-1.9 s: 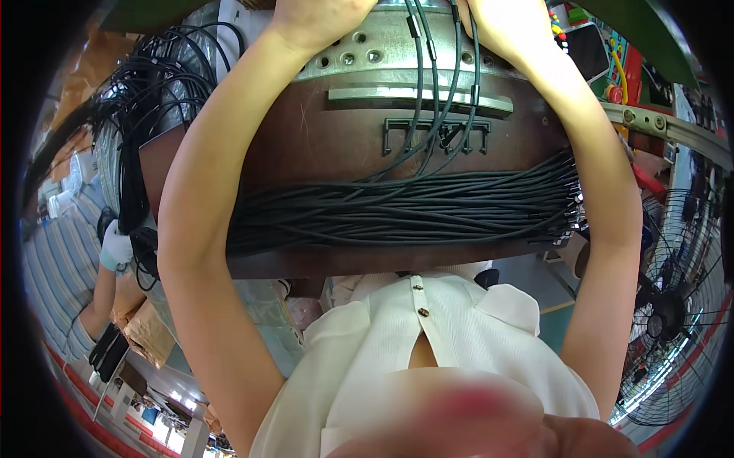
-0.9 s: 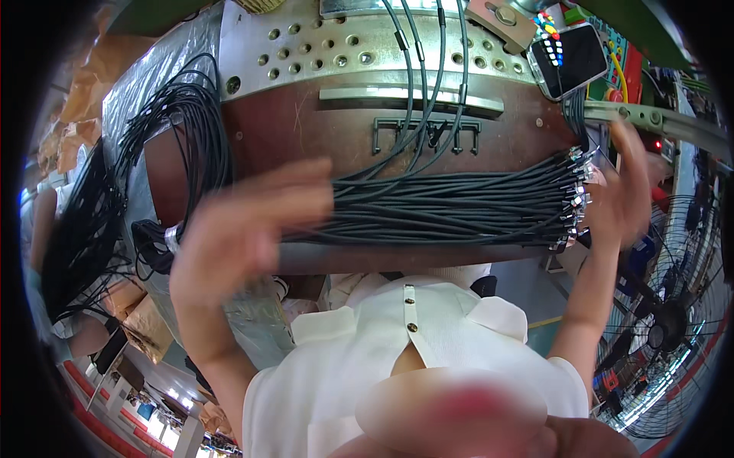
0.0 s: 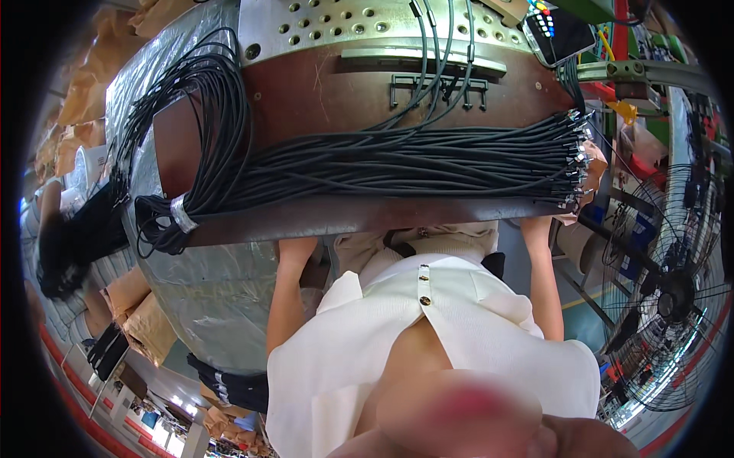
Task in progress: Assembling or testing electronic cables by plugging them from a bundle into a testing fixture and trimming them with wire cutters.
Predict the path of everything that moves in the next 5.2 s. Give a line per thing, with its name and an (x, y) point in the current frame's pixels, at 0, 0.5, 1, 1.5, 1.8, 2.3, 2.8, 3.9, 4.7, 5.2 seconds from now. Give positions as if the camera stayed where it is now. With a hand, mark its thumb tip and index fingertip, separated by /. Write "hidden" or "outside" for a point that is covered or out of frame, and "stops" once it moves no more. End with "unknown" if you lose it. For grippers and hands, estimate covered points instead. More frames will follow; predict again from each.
metal fixture bar: (425, 58) (425, 58) (425, 58) (390, 39) (437, 75) (455, 83) (452, 126) (411, 128) stops
small bunch of black cables: hidden hidden hidden hidden hidden (521, 175) (435, 161) (411, 164) stops
left hand: (315, 216)/(312, 206) (461, 265)/(475, 207) (344, 156)/(347, 133) (341, 164)/(336, 146) (450, 197)/(419, 172) (534, 210)/(533, 229) (446, 160)/(468, 163) (395, 162)/(433, 170) stops
right hand: (522, 200)/(525, 184) (492, 106)/(502, 74) (640, 143)/(642, 133) (430, 36)/(427, 23) (481, 65)/(476, 56) (477, 83)/(464, 69) (464, 147)/(464, 138) (438, 129)/(438, 120) (434, 132)/(436, 126) (433, 133)/(432, 124)

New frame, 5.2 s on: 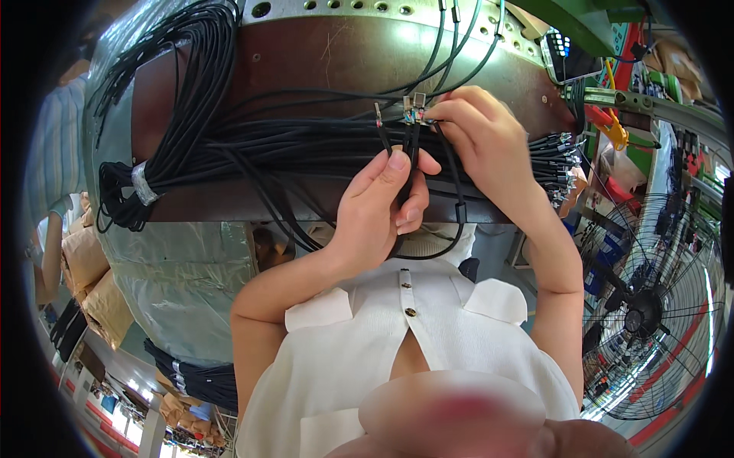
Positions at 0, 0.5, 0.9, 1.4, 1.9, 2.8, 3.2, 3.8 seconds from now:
metal fixture bar: (415, 114) (427, 119) (460, 125) (454, 121) (477, 128) (475, 124) stops
small bunch of black cables: (461, 34) (461, 34) (461, 34) (461, 34) (461, 34) (461, 34) (458, 29) (436, 42)
small bunch of black cables: (409, 151) (426, 161) (457, 177) (459, 168) (482, 177) (479, 181) (471, 178) (471, 178)
left hand: (398, 149)/(434, 168) (425, 161)/(451, 191) (459, 172)/(478, 192) (438, 126)/(454, 155) (489, 188)/(473, 194) (479, 121)/(460, 127) outside/(488, 6) (445, 36)/(443, 64)
right hand: (438, 127)/(442, 116) (457, 127)/(461, 120) (493, 135)/(499, 124) (490, 137)/(489, 125) (519, 178)/(523, 156) (510, 143)/(508, 128) (522, 2)/outside outside/(474, 3)

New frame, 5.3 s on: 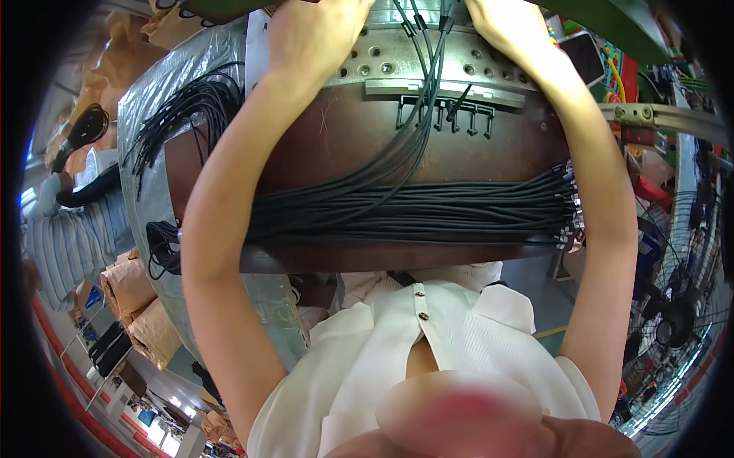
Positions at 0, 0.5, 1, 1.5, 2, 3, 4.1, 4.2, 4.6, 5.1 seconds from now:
small bunch of black cables: (432, 40) (432, 44) (438, 47) (443, 41) (448, 39) (432, 64) stops
brown paper bag: (596, 196) (596, 196) (596, 196) (596, 196) (596, 196) (596, 196) (596, 196) (596, 196) (541, 188) (562, 206)
left hand: (394, 0)/outside outside outside (397, 0)/outside outside (318, 235)/(331, 196) (327, 244)/(324, 232) (349, 248)/(348, 235) (514, 232)/(522, 219) (487, 242)/(484, 240)
right hand: (465, 2)/outside (464, 9)/outside outside outside outside (604, 155)/(596, 132) (510, 214)/(539, 195) (516, 217)/(544, 199) (568, 231)/(561, 232) (589, 234)/(596, 230)

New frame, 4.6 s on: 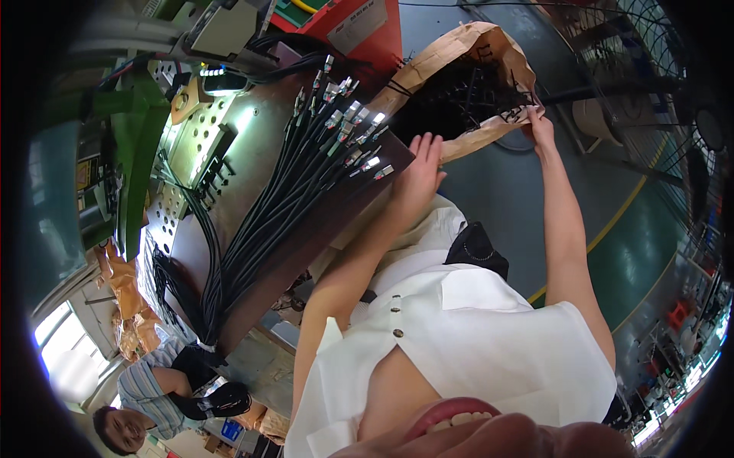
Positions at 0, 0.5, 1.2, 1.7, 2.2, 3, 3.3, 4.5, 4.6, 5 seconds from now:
brown paper bag: (461, 94) (457, 100) (490, 83) (371, 237) stops
left hand: (438, 166)/(435, 147) (430, 193)/(428, 193) (442, 194)/(440, 193) (365, 260)/(353, 232) (259, 273)/(222, 252) (219, 280)/(212, 271) (210, 283)/(206, 272) (213, 268)/(208, 262) (214, 270)/(209, 262) (281, 177)/(277, 170)
right hand: (529, 106)/(528, 113) (528, 93)/(531, 81) (438, 122)/(437, 113) (336, 50)/(326, 41) (286, 102)/(281, 90) (293, 166)/(246, 135) (221, 147)/(210, 135) (331, 64)/(307, 62) (342, 56)/(329, 50) (277, 88)/(289, 82)

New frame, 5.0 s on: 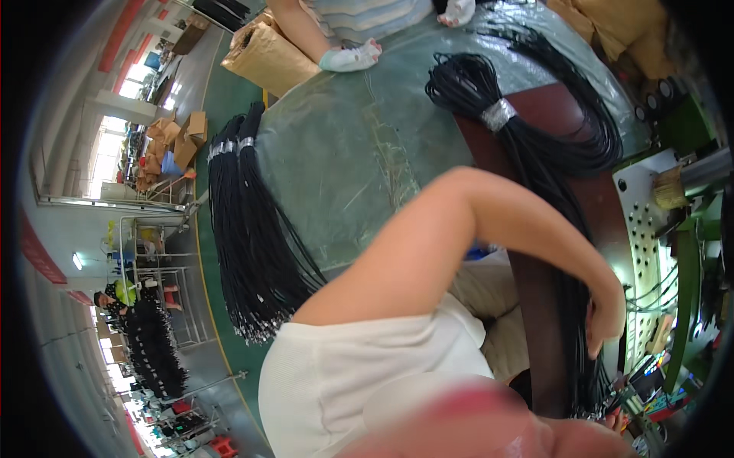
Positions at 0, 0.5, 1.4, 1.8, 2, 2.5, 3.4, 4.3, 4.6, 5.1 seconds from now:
metal fixture bar: hidden hidden (607, 331) (600, 318) (604, 328) (601, 333) (603, 332) (606, 343) (606, 343) (607, 321)
small bunch of black cables: hidden hidden (586, 344) (603, 314) (603, 333) (587, 357) (598, 346) (590, 382) (599, 374) (607, 351)
left hand: (585, 360)/(587, 335) (589, 433)/(587, 423) (580, 342)/(570, 360) (605, 310)/(600, 334) (600, 332)/(591, 353) (587, 361)/(575, 373) (601, 333)/(592, 355) (590, 384)/(569, 398) (601, 373)/(587, 380) (606, 347)/(591, 368)
right hand: (608, 421)/(606, 418) (573, 378)/(581, 368) (601, 351)/(611, 349) (601, 343)/(608, 342) (601, 341)/(607, 341) (609, 361)/(615, 357) (601, 348)/(606, 350) (621, 367)/(630, 368) (614, 368)/(623, 371) (607, 351)/(612, 357)

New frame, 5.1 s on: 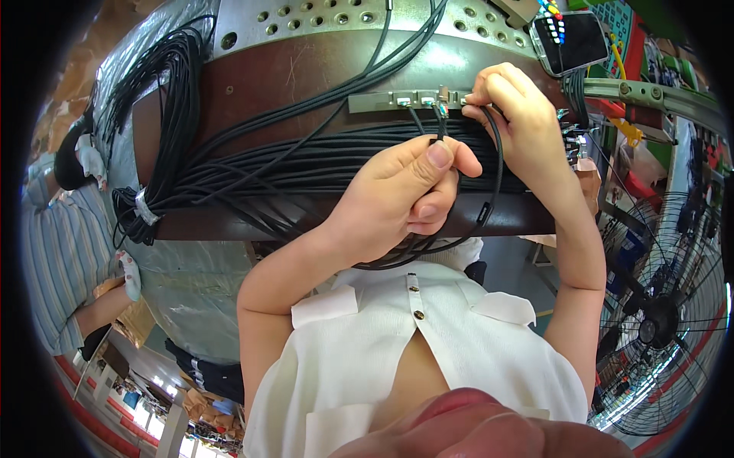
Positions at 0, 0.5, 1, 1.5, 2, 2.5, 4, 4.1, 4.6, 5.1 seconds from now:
metal fixture bar: (416, 101) (426, 97) (440, 94) (438, 100) (464, 104) (464, 104) outside hidden hidden hidden
small bunch of black cables: (413, 32) (413, 32) (413, 32) outside (472, 1) (439, 4) outside stops
small bunch of black cables: (447, 143) (448, 143) (465, 164) (466, 146) (462, 162) (462, 162) (451, 59) (439, 12) (418, 13) (430, 16)
left hand: (439, 140)/(469, 173) (444, 134)/(475, 167) (425, 152)/(438, 153) outside outside/(484, 12) outside (461, 39)/(480, 78) outside/(466, 1) outside outside
right hand: (473, 107)/(486, 103) (489, 101)/(491, 90) (512, 104)/(510, 95) (509, 110)/(507, 98) outside outside outside outside outside outside

